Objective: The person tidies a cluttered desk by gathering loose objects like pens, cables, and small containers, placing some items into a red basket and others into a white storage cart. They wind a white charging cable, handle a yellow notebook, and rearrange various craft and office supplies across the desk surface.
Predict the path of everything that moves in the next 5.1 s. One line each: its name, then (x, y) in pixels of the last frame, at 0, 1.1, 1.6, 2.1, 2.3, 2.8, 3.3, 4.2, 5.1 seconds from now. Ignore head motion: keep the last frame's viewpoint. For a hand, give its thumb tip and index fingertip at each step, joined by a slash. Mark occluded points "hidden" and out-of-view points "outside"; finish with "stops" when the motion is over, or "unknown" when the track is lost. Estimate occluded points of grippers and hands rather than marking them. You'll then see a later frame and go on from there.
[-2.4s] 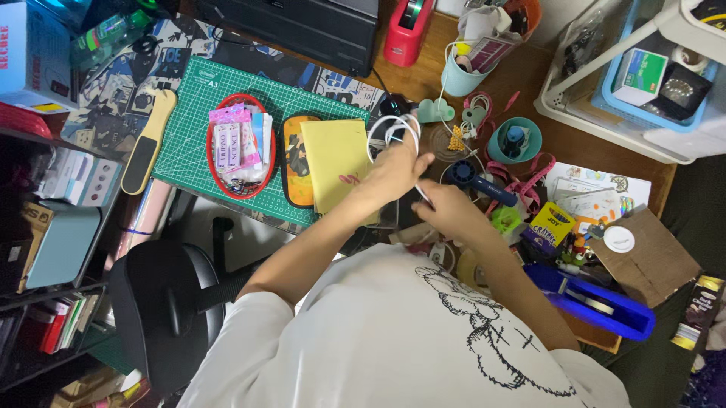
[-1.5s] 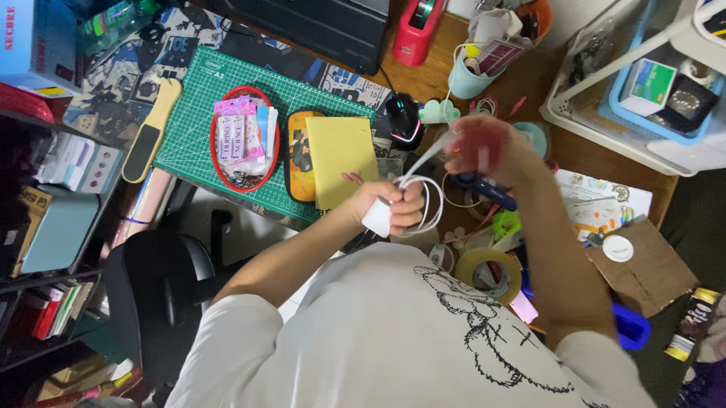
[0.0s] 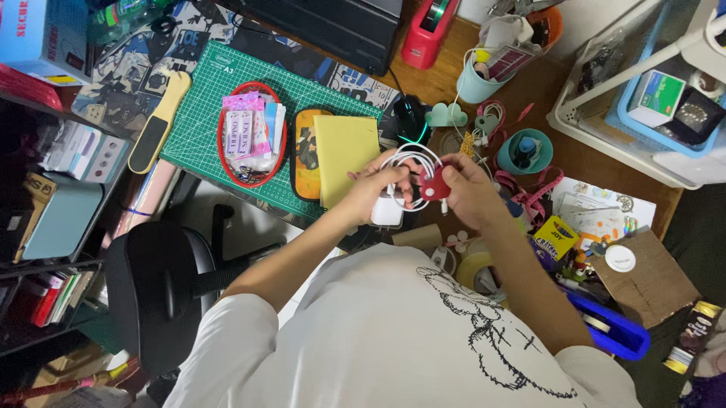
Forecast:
white charger with red cable tie: (408, 185) (431, 206) (432, 229) (431, 207) (434, 206) (435, 207) (398, 179) (333, 84) (328, 88)
white charger with mint cable tie: (447, 116) (447, 116) (447, 116) (447, 116) (447, 116) (447, 116) (447, 116) (441, 111) (533, 130)
left hand: (403, 171)/(410, 168) (430, 210)/(420, 200) (434, 225)/(417, 224) (430, 213)/(419, 195) (434, 214)/(425, 193) (428, 216)/(421, 192) (391, 172)/(387, 156) (326, 73)/(290, 77) (544, 14)/(543, 10)
right hand: (447, 166)/(438, 159) (448, 204)/(455, 190) (447, 221)/(460, 212) (453, 210)/(468, 195) (453, 208)/(471, 193) (449, 210)/(466, 193) (418, 182)/(423, 155) (444, 118)/(452, 107) (547, 142)/(552, 132)

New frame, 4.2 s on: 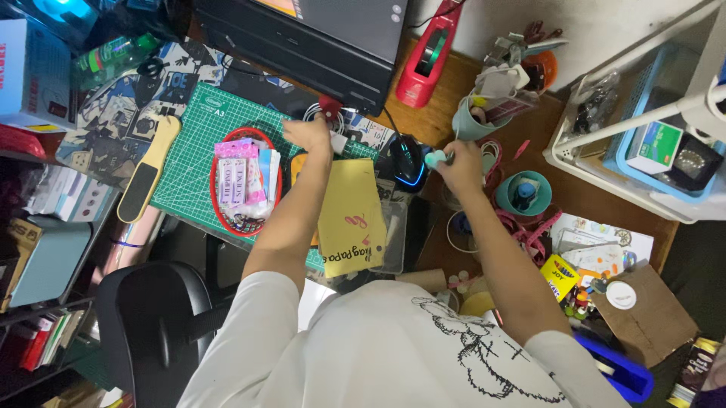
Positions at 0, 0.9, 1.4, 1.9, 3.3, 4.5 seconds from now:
white charger with mint cable tie: (437, 158) (538, 188) (582, 134) (548, 167) (488, 317) (466, 279)
left hand: (320, 115)/(284, 120) (537, 68)/(536, 62) (561, 19)/(559, 20) (476, 97)/(482, 91) (449, 310)/(452, 297) (461, 252)/(474, 227)
right hand: (440, 163)/(448, 152) (546, 205)/(551, 197) (526, 199)/(534, 195) (555, 233)/(569, 222) (536, 214)/(547, 198) (479, 238)/(481, 231)

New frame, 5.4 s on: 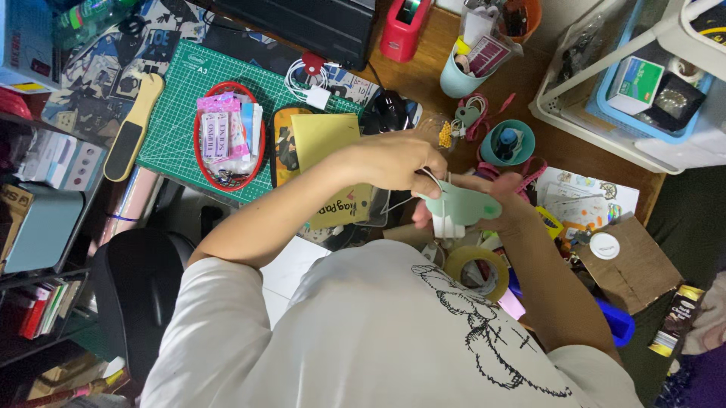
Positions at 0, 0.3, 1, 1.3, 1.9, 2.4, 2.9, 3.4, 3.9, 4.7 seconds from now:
white charger with mint cable tie: (451, 212) (453, 199) (443, 193) (447, 203) (424, 168) (419, 149) (436, 127) (438, 121) (411, 100) (413, 129)
left hand: (434, 194)/(430, 184) (442, 179)/(444, 169) (424, 170)/(431, 167) (442, 177)/(451, 176) (414, 174)/(418, 139) (408, 130)/(408, 115) (417, 141)/(418, 128) (410, 128)/(417, 128) (412, 127)/(397, 122) (407, 159)/(399, 139)
right hand: (520, 181)/(423, 193) (447, 198)/(416, 194) (445, 219)/(435, 220) (446, 234)/(422, 217) (430, 166)/(413, 156) (432, 134)/(425, 124) (465, 106)/(459, 102) (464, 105)/(457, 101) (424, 149)/(422, 139) (465, 109)/(449, 104)

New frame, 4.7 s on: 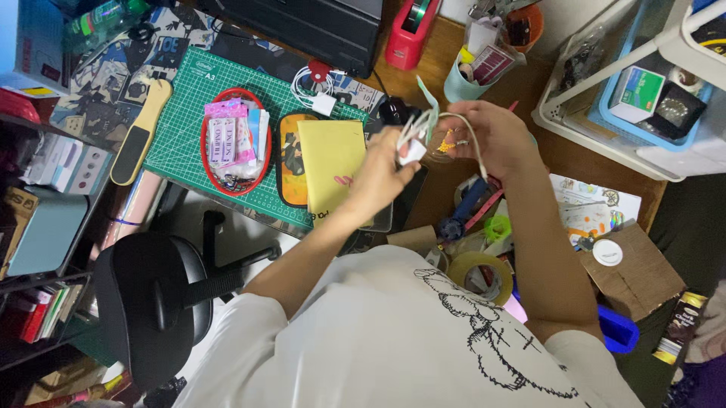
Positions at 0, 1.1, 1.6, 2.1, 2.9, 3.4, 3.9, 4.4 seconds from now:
white charger with mint cable tie: (422, 135) (424, 188) (415, 184) (409, 190) (410, 194) (413, 196) (418, 193) (421, 191)
left hand: (416, 165)/(409, 144) (403, 206)/(421, 186) (408, 188)/(414, 181) (400, 165)/(403, 156) (403, 178)/(402, 178) (416, 181)/(406, 176) (420, 185)/(410, 184) (420, 194)/(408, 187)
right hand: (474, 117)/(458, 112) (445, 156)/(438, 152) (434, 184)/(443, 167) (422, 185)/(418, 162) (445, 198)/(439, 178) (436, 192)/(438, 186) (442, 173)/(457, 141) (433, 202)/(441, 168)

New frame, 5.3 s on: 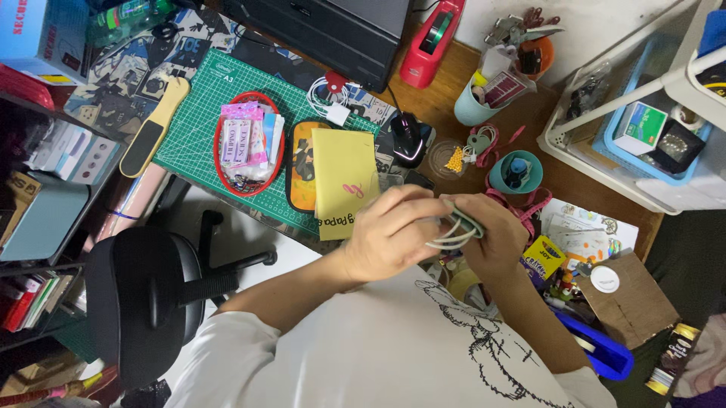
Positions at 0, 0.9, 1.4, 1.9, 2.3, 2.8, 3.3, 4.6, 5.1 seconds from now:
white charger with mint cable tie: (456, 229) (450, 235) (398, 192) (315, 88) stops
coiled white cable with gray-green tie: (478, 143) (478, 143) (478, 143) (485, 130) (488, 127) (391, 96) (348, 70) (348, 79) (348, 79)
teal cup with small bottles: (516, 172) (516, 172) (516, 172) (516, 172) (516, 172) (516, 172) (513, 170) (460, 197) (460, 197)
light blue cup of stationery: (482, 96) (482, 96) (482, 96) (482, 96) (482, 96) (482, 96) (482, 96) (446, 84) (451, 86)
orange cup of tools: (532, 56) (532, 56) (532, 56) (532, 56) (532, 56) (532, 56) (532, 56) (526, 56) (513, 151)
lilac-handled scissors: hidden hidden hidden hidden (504, 49) (504, 49) (504, 49) (462, 41) (470, 48)
left hand: (443, 245)/(437, 228) (442, 244)/(433, 231) (399, 186)/(399, 175) (322, 88)/(302, 78) (318, 91)/(302, 73) (386, 121)/(378, 109) (353, 97)/(347, 74) (448, 103)/(450, 88) (450, 104)/(450, 91)
right hand: (454, 216)/(464, 200) (432, 229)/(449, 208) (406, 190)/(408, 181) (465, 160)/(477, 145) (468, 157)/(473, 151) (457, 174)/(472, 151) (496, 187)/(538, 142) (538, 59)/(535, 71) (534, 154)/(529, 165)

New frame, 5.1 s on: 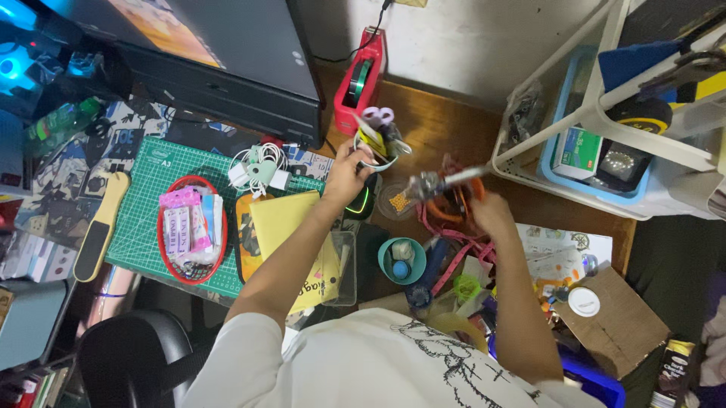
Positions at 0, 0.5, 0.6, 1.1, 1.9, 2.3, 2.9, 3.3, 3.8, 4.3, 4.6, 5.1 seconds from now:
light blue cup of stationery: (375, 147) (421, 185) (404, 183) (363, 238) (341, 230) (344, 217) (394, 164) (409, 162) (414, 162) stops
orange cup of tools: (453, 199) (444, 238) stops
red tape dispenser: (358, 85) (358, 85) (358, 85) (358, 85) (359, 80) (398, 102) (472, 118) (446, 93) (443, 99) stops
lilac-handled scissors: (378, 117) (437, 156) (416, 156) (370, 221) (335, 209) (334, 195) (403, 136) (422, 136) (433, 130) (437, 142) (420, 133) (505, 153)
left hand: (371, 172)/(368, 161) (403, 200)/(403, 193) (391, 205)/(389, 198) (350, 255)/(355, 238) (329, 256)/(330, 239) (333, 243)/(332, 231) (383, 183)/(382, 177) (396, 179)/(395, 171) (412, 185)/(403, 155) (431, 175)/(412, 136) (424, 188)/(409, 148) (414, 170)/(407, 158)
right hand: (474, 200)/(473, 209) (462, 237)/(458, 234) (463, 239)/(459, 238) (470, 214)/(472, 205) (339, 102)/(385, 66) (393, 126)/(431, 84) (453, 141)/(504, 119) (421, 126)/(472, 96) (451, 119)/(455, 102) (442, 175)/(455, 133) (428, 149)/(436, 122) (508, 161)/(523, 156)

